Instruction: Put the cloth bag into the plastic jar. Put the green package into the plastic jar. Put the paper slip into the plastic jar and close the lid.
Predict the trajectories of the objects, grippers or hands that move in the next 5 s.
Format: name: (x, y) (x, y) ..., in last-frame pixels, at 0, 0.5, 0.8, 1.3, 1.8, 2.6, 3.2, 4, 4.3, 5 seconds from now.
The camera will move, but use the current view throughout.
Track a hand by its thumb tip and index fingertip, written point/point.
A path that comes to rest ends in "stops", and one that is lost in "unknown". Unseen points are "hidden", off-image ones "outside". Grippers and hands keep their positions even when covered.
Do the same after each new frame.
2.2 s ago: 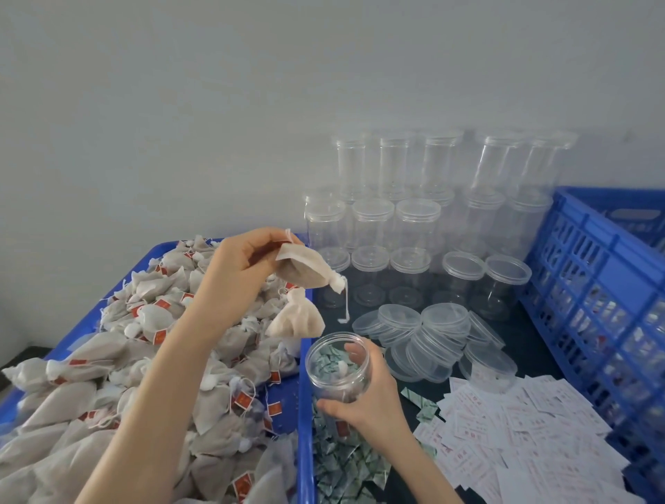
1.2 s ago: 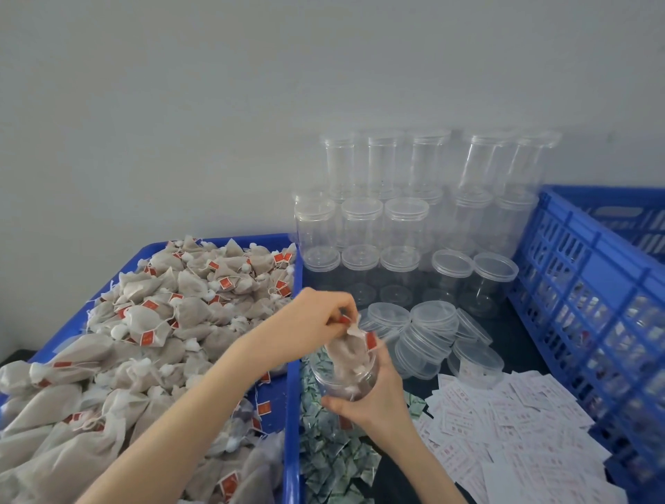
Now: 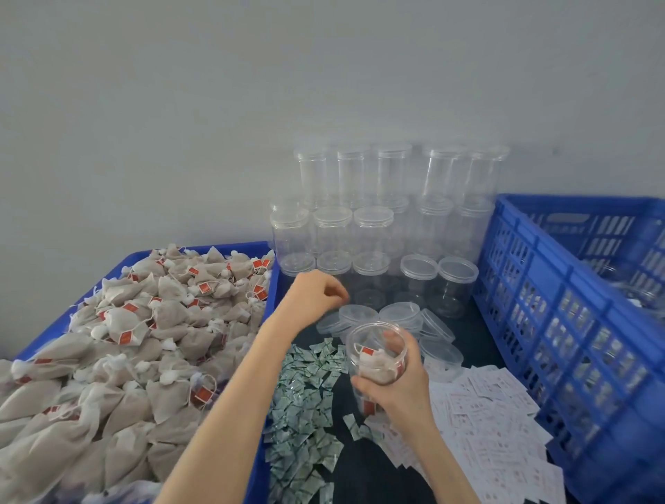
clear plastic jar: (376, 365) (390, 379) (387, 381) (395, 379) (422, 374) (481, 374) (468, 375) (447, 378) stops
bunch of white cloth bags: (377, 366) (391, 381) (388, 384) (397, 386) (421, 378) (481, 376) (469, 378) (448, 382) stops
small green packet: hidden hidden (326, 344) (392, 369) hidden hidden hidden hidden hidden hidden
white paper slip: hidden hidden hidden hidden hidden (416, 382) (413, 379) (416, 330) (444, 360) (449, 364)
left hand: (340, 300)/(350, 300) (324, 373)/(329, 369) (322, 363)/(326, 349) (384, 366)/(393, 369) (397, 322)/(407, 320) (417, 381)/(422, 382) (415, 397)/(418, 378) (423, 314)/(421, 315) (458, 344)/(454, 344) (443, 337)/(452, 341)
right hand: (347, 387)/(381, 330) (362, 401)/(394, 346) (361, 407)/(392, 348) (365, 402)/(392, 349) (392, 396)/(426, 344) (447, 380)/(490, 340) (433, 389)/(477, 345) (418, 398)/(454, 351) (414, 394)/(446, 344) (410, 399)/(442, 343)

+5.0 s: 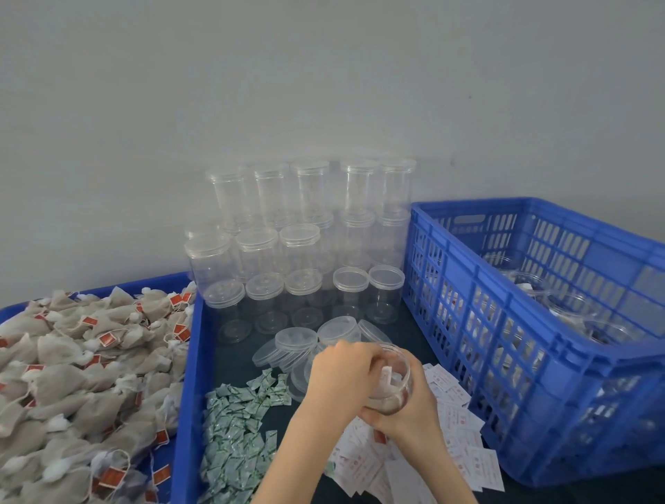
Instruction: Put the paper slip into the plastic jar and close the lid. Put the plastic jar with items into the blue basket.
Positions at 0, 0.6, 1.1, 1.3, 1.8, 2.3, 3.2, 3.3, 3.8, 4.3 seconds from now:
clear plastic jar: (387, 389) (382, 365) (372, 353) (374, 351) (398, 301) (522, 212) (524, 292) (522, 290) (517, 292) hidden
bunch of white cloth bags: (387, 398) (383, 372) (389, 343) (391, 332) (396, 306) (517, 212) hidden hidden hidden hidden
white paper slip: (388, 377) (379, 356) (369, 345) (370, 344) (397, 290) (530, 201) hidden hidden hidden hidden
left hand: (379, 351)/(388, 352) (400, 380)/(370, 311) (393, 364)/(333, 294) (394, 367)/(332, 297) (394, 333)/(360, 293) (388, 366)/(403, 354) (397, 375)/(408, 370) (396, 375)/(407, 370) (388, 376)/(399, 369) (376, 380)/(386, 373)
right hand: (355, 422)/(379, 357) (355, 388)/(382, 328) (358, 360)/(369, 300) (363, 366)/(365, 313) (383, 291)/(384, 250) (524, 193)/(528, 168) (518, 307)/(507, 266) (519, 309)/(506, 258) (524, 281)/(520, 239) (379, 219)/(380, 188)

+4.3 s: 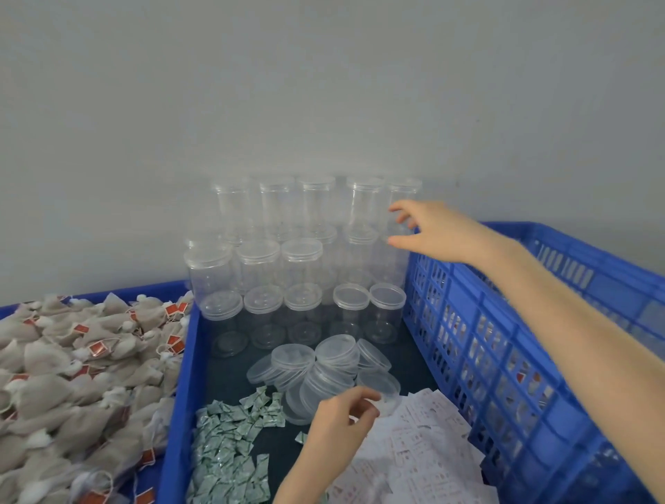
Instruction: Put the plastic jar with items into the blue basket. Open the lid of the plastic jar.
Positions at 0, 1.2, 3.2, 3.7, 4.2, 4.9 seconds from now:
clear plastic jar: (302, 272) (318, 272) hidden (309, 398) (318, 395) (311, 398)
translucent plastic lid: (302, 248) (316, 249) (294, 345) (310, 367) (314, 370) (308, 369)
left hand: (376, 408)/(386, 401) (301, 349)/(311, 338) (325, 339)/(269, 311) (332, 396)/(295, 313) (328, 406)/(310, 326) (332, 389)/(291, 323)
right hand: (386, 241)/(387, 209) (301, 279)/(339, 259) unknown

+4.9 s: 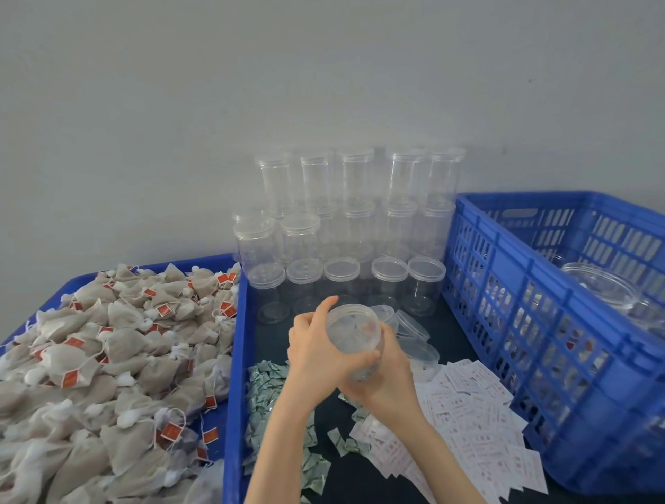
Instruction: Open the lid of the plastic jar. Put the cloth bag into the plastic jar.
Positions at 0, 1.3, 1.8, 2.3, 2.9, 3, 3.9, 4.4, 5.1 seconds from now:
clear plastic jar: (355, 356) hidden (354, 365) (364, 359) (400, 356) (406, 356) (384, 354) (316, 369) (274, 401)
translucent plastic lid: (353, 328) (358, 325) (353, 327) (360, 333) (343, 302) (356, 303) (358, 308) (347, 309) (347, 309)
left hand: (377, 347)/(336, 286) (391, 336)/(324, 292) (380, 344)/(342, 286) (374, 365)/(363, 294) (364, 301)/(327, 288) (377, 304)/(345, 288) (366, 308)/(357, 302) (275, 273)/(279, 277) (232, 368)/(228, 350)

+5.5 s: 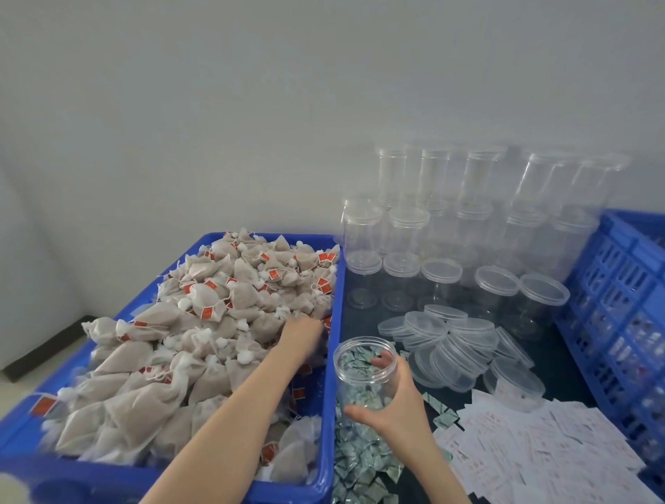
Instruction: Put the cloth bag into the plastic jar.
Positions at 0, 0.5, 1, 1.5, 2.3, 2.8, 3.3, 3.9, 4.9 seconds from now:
clear plastic jar: (366, 381) (364, 372) (364, 371) (364, 371) (364, 365) (365, 365) (364, 362) stops
white cloth bag with red tag: (313, 318) (322, 298) (357, 313) (362, 393) (361, 385) hidden hidden hidden hidden
white cloth bag with red tag: hidden hidden hidden hidden (316, 314) (366, 328) (364, 375) stops
white cloth bag with red tag: hidden hidden hidden hidden hidden hidden (298, 345) (300, 342) (362, 318)
left hand: (322, 343)/(317, 335) (316, 287)/(317, 286) (359, 293)/(369, 299) (366, 322)/(378, 317) (319, 310)/(320, 313) (366, 325)/(372, 315) (302, 313)/(307, 306) (297, 347)/(301, 330) (365, 321)/(361, 301)
right hand: (339, 415)/(371, 352) (342, 404)/(372, 344) (342, 400)/(370, 343) (342, 403)/(372, 339) (341, 399)/(371, 334) (340, 393)/(369, 334) (341, 392)/(369, 338) (338, 391)/(371, 332) (339, 386)/(370, 327)

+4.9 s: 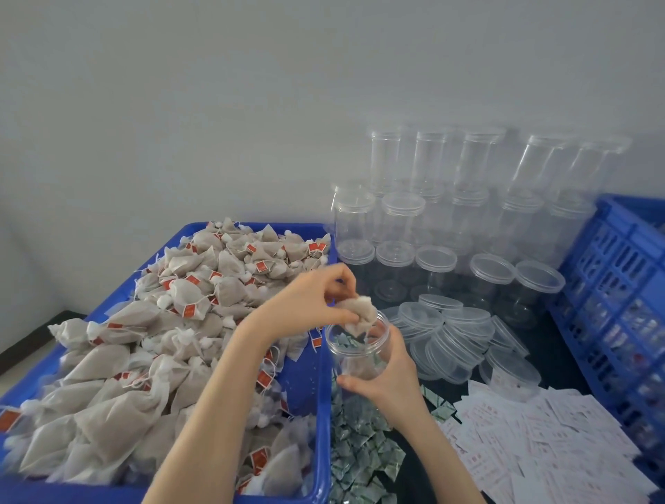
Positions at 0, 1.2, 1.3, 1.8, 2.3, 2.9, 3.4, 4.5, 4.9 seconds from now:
white cloth bag with red tag: (357, 314) (352, 347) (352, 347) (352, 346) hidden hidden hidden hidden hidden
white cloth bag with red tag: hidden (296, 288) (307, 269) (342, 256) (355, 334) (358, 337) (360, 337) (355, 339) hidden
white cloth bag with red tag: hidden hidden hidden hidden hidden hidden (272, 316) (354, 264) (362, 336)
left hand: (360, 317)/(355, 296) (289, 266)/(298, 267) (299, 254)/(308, 251) (323, 244)/(331, 236) (362, 309)/(370, 308) (298, 306)/(300, 301) (275, 353)/(275, 329) (351, 257)/(348, 253) (369, 315)/(374, 313)

